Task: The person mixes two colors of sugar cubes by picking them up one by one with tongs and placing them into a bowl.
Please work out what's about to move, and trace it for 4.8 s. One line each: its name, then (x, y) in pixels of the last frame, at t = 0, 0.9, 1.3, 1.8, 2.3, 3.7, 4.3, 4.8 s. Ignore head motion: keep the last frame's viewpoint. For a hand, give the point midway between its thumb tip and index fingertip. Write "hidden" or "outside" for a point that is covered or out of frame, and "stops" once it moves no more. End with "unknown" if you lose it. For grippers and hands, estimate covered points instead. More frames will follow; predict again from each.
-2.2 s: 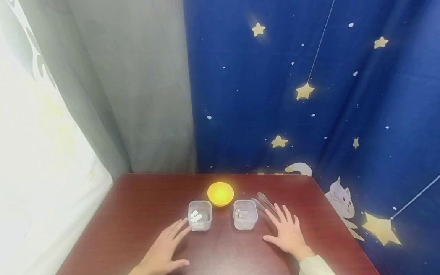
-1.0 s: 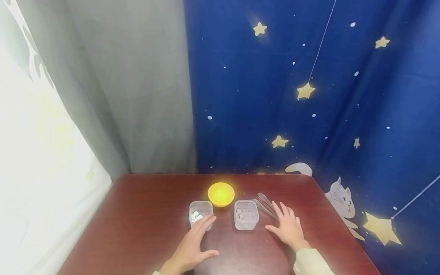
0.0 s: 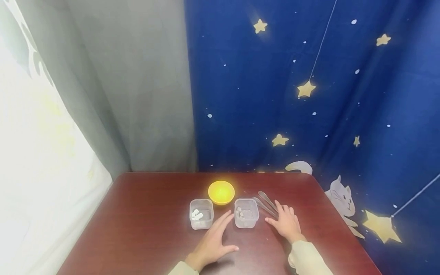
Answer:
metal tongs: (267, 205) (268, 206) (269, 206) (269, 206) (271, 203) (264, 207) (258, 210) (255, 211)
left hand: (233, 232) (235, 216) (239, 213) (239, 209) (239, 210) (240, 213) stops
right hand: (267, 210) (271, 215) (271, 212) (271, 211) (274, 208) (268, 210) (260, 212) (257, 212)

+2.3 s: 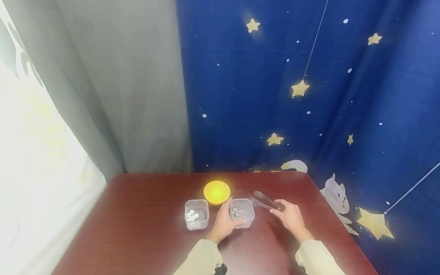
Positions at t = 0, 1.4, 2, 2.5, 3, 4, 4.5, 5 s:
metal tongs: (266, 202) (259, 206) (253, 209) (250, 210) (250, 211) (254, 212) (257, 214) (259, 211)
right hand: (269, 207) (264, 209) (255, 211) (252, 212) (251, 213) (257, 216) (260, 219) (261, 216)

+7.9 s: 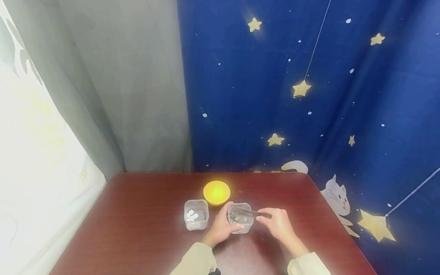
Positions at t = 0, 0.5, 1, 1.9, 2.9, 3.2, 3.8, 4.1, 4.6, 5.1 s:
metal tongs: (252, 213) (256, 210) (252, 201) (243, 185) (246, 195) (247, 198) (253, 206) (253, 212) stops
brown sugar cube: hidden (239, 205) (235, 195) (225, 175) (217, 199) stops
right hand: (254, 216) (259, 214) (258, 206) (248, 191) (250, 200) (250, 203) (257, 211) (258, 216) (257, 218) (255, 214)

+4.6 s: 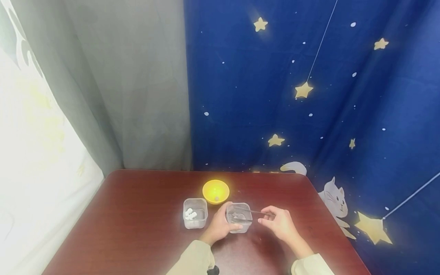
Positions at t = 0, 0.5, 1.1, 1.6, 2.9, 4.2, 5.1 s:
metal tongs: (251, 215) (250, 214) (248, 213) (250, 215) (250, 215) (255, 207) (248, 192)
brown sugar cube: hidden hidden hidden hidden hidden (237, 201) (231, 183)
right hand: (256, 218) (254, 214) (253, 213) (251, 215) (252, 217) (258, 213) (252, 198)

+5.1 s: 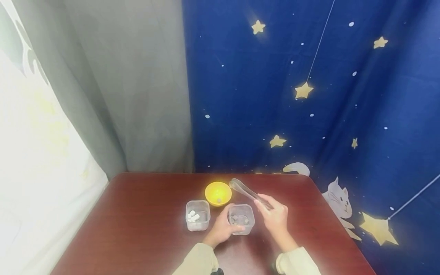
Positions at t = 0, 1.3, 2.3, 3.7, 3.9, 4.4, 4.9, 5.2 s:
metal tongs: (250, 193) (243, 184) (250, 200) (254, 215) (253, 217) (251, 218) (253, 219) (255, 218)
brown sugar cube: (232, 185) (216, 198) stops
right hand: (253, 199) (246, 190) (254, 204) (255, 217) stops

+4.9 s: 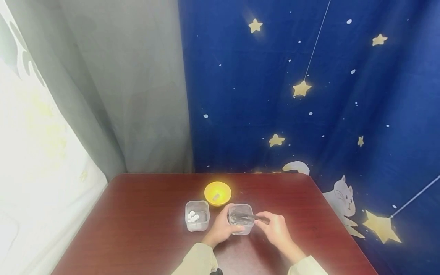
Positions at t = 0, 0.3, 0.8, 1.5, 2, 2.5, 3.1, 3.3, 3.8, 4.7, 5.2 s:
metal tongs: (252, 218) (254, 218) (256, 213) (253, 201) (248, 192) (245, 186) (245, 189) (246, 193) (251, 201) (254, 212) (252, 215)
brown sugar cube: hidden hidden hidden (234, 195) (230, 185) (228, 179) (218, 198) stops
right hand: (252, 220) (254, 220) (258, 216) (257, 206) (253, 197) (250, 192) (249, 195) (250, 198) (254, 206) (255, 215) (252, 217)

